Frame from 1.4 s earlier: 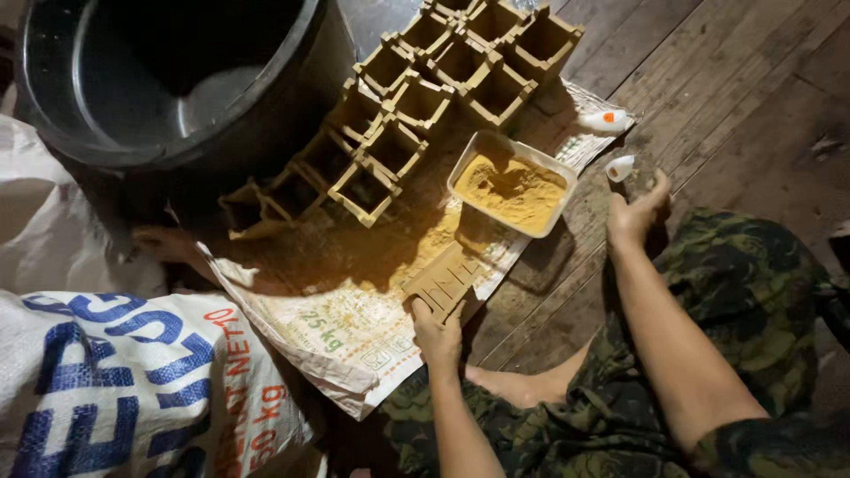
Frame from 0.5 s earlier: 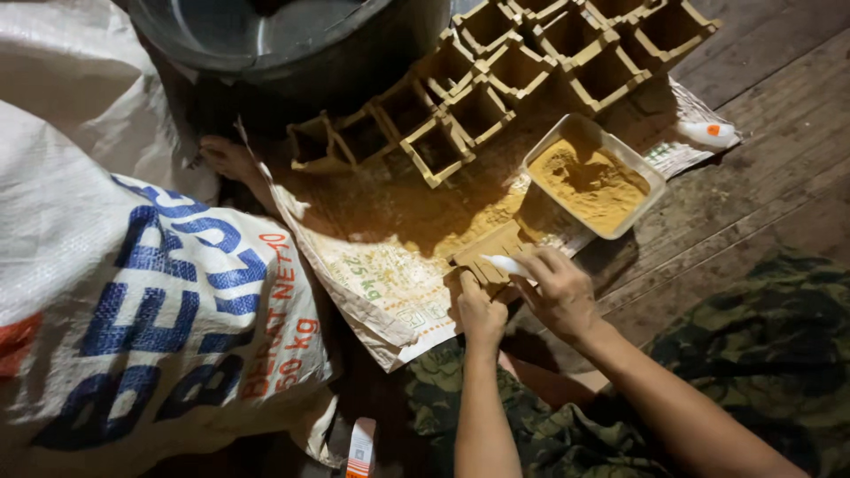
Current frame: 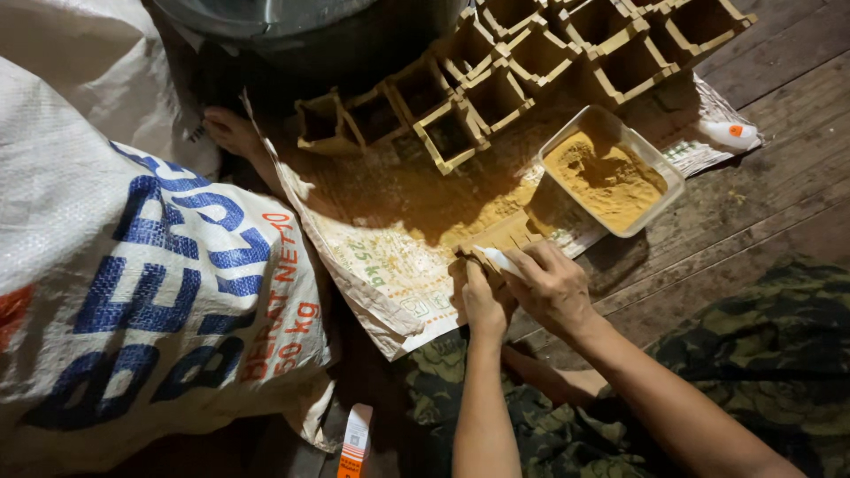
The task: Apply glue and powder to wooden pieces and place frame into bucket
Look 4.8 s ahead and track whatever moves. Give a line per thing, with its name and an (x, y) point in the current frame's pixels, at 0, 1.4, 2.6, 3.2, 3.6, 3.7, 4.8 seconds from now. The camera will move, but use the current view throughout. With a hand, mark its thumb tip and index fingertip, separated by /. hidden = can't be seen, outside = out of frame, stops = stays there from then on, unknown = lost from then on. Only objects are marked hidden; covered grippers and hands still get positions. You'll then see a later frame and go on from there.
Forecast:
right hand: (506, 271)/(505, 253) (499, 277)/(490, 263) (489, 274)/(485, 265) (488, 275)/(484, 266) (491, 276)/(484, 268) (491, 275)/(483, 268) (505, 272)/(493, 261)

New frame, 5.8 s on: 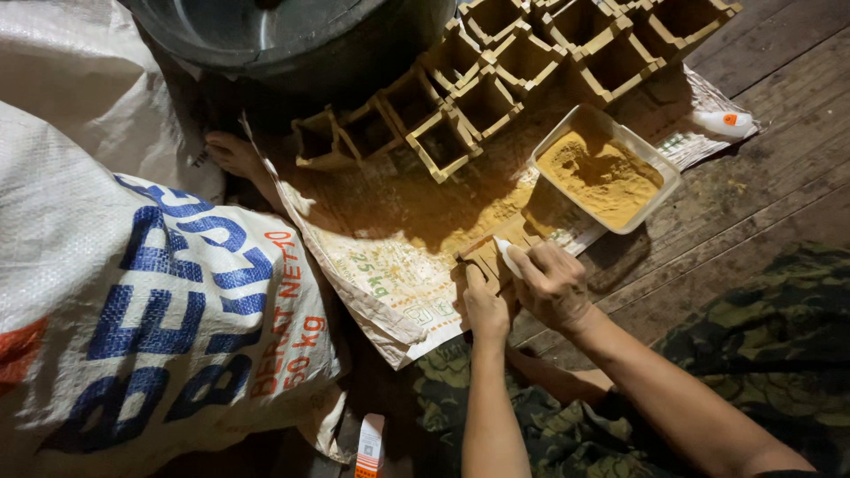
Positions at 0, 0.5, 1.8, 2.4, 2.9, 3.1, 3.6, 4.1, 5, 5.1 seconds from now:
slatted wooden box frame: (498, 252) (496, 253) (460, 236) (443, 233) (463, 250) (457, 249) (419, 235) (416, 228) (443, 227) (451, 228)
small white glue bottle: (510, 256) (521, 248) (724, 192) (699, 212) stops
left hand: (494, 275)/(491, 273) (502, 270)/(488, 275) (478, 273)/(460, 262) (463, 254)/(436, 260) (470, 283)/(441, 267) (460, 280)/(434, 268) (427, 254)/(427, 272) (397, 242)/(412, 240) (421, 233)/(439, 243) (433, 231)/(445, 242)
right hand: (516, 263)/(508, 253) (523, 258)/(519, 246) (706, 202)/(727, 187) (688, 214)/(706, 207) (616, 250)/(616, 225) (519, 280)/(523, 253) (556, 252)/(547, 232) (510, 223)/(497, 197) (470, 243)/(471, 227) (475, 244)/(475, 228)

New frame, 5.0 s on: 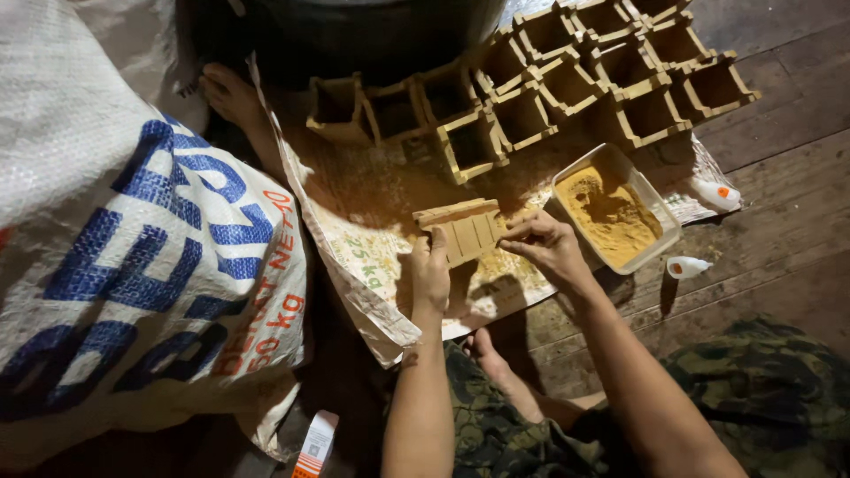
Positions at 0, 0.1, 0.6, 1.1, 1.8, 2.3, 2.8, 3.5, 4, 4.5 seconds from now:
left hand: (438, 232)/(450, 247) (448, 233)/(454, 247) (443, 232)/(452, 242) (446, 228)/(452, 229) (447, 229)/(456, 235) (434, 227)/(437, 242) (436, 219)/(436, 228) (439, 227)/(441, 226) (432, 220)/(442, 231) (434, 215)/(443, 221)
right hand: (494, 254)/(499, 238) (497, 256)/(501, 240) (510, 248)/(514, 228) (509, 240)/(511, 228) (494, 255)/(508, 230) (524, 247)/(523, 247) (500, 234)/(505, 235) (470, 271)/(474, 245) (478, 266)/(487, 237) (474, 272)/(480, 247)

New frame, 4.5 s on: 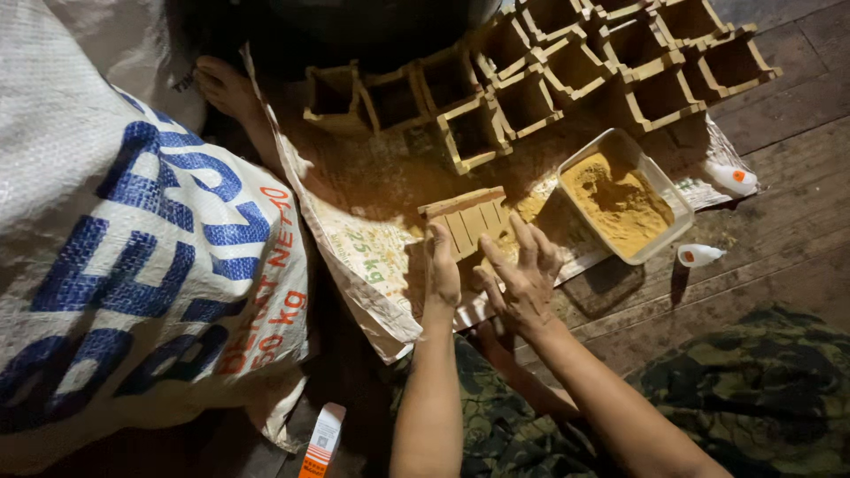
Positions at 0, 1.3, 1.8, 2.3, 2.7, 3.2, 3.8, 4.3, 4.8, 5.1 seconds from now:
left hand: (436, 207)/(446, 213) (422, 217)/(435, 213) (440, 215)/(462, 238) (429, 225)/(477, 213) (432, 226)/(444, 208) (434, 225)/(426, 214) (428, 223)/(463, 261) (453, 218)/(474, 230) (444, 217)/(458, 229) (446, 219)/(459, 223)
right hand: (479, 265)/(483, 239) (522, 227)/(526, 228) (465, 264)/(463, 244) (469, 284)/(462, 252) (477, 268)/(491, 235) (484, 269)/(488, 243) (490, 269)/(493, 246) (469, 281)/(464, 260) stops

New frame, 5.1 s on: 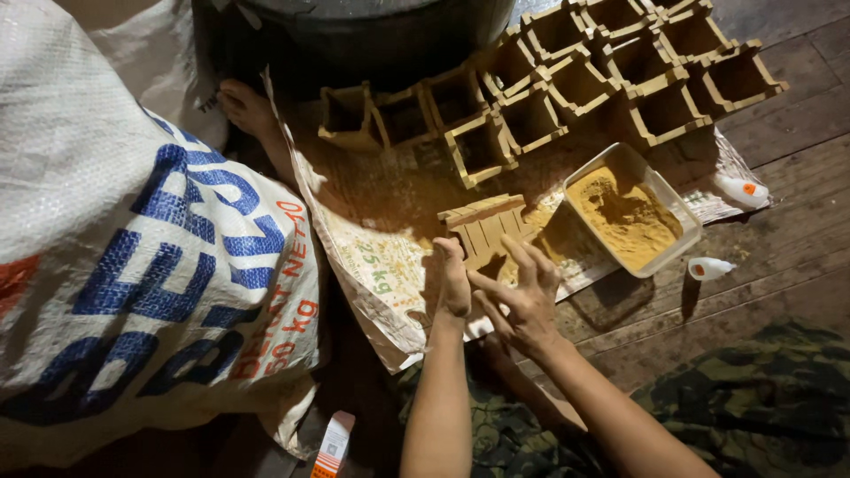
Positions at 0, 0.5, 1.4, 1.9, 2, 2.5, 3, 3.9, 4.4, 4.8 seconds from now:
slatted wooden box frame: (486, 228) (483, 232) (484, 230) (464, 231) (467, 232) (484, 244) (487, 249) (482, 245) (484, 247) (467, 238)
left hand: (454, 232)/(466, 236) (446, 244)/(456, 239) (450, 242)/(470, 248) (418, 230)/(435, 229) (413, 236)/(429, 230) (428, 233)/(438, 230) (438, 234)/(445, 225) (429, 235)/(438, 229) (432, 243)/(444, 229) (428, 222)/(439, 220)
right hand: (477, 288)/(474, 268) (488, 274)/(494, 246) (480, 284)/(479, 262) (532, 267)/(528, 259) (534, 265)/(532, 261) (518, 261)/(522, 253) (516, 266)/(525, 246) (539, 258)/(531, 247) (523, 263)/(529, 256) (542, 248)/(543, 236)

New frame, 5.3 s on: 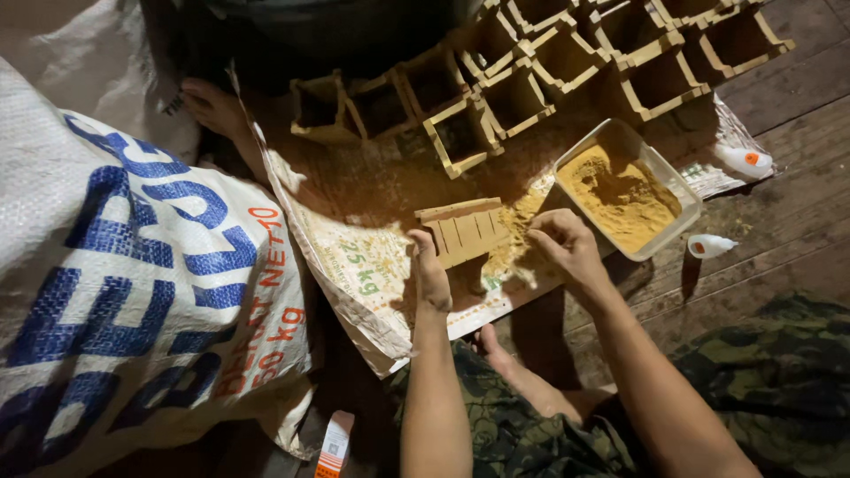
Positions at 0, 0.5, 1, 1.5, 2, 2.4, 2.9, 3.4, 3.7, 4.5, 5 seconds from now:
slatted wooden box frame: (462, 231) (480, 239) (480, 241) (472, 234) (479, 240) (482, 242) (480, 240) (467, 228) (454, 223) (479, 229) (484, 226)
left hand: (413, 226)/(425, 218) (429, 225)/(446, 214) (429, 228)/(447, 218) (429, 209)/(438, 215) (428, 234)/(437, 221) (436, 234)/(442, 219) (425, 239)/(436, 222) (421, 241)/(431, 234) (412, 237)/(434, 251) (428, 239)/(457, 239) (439, 234)/(454, 228)
right hand: (525, 239)/(527, 236) (516, 248)/(519, 242) (513, 247)/(527, 222) (534, 243)/(536, 243) (509, 254)/(515, 244) (513, 244)/(520, 233) (518, 248)/(530, 220) (486, 273)/(482, 255) (525, 247)/(527, 236) (480, 256)/(481, 253) (472, 278)/(476, 253)

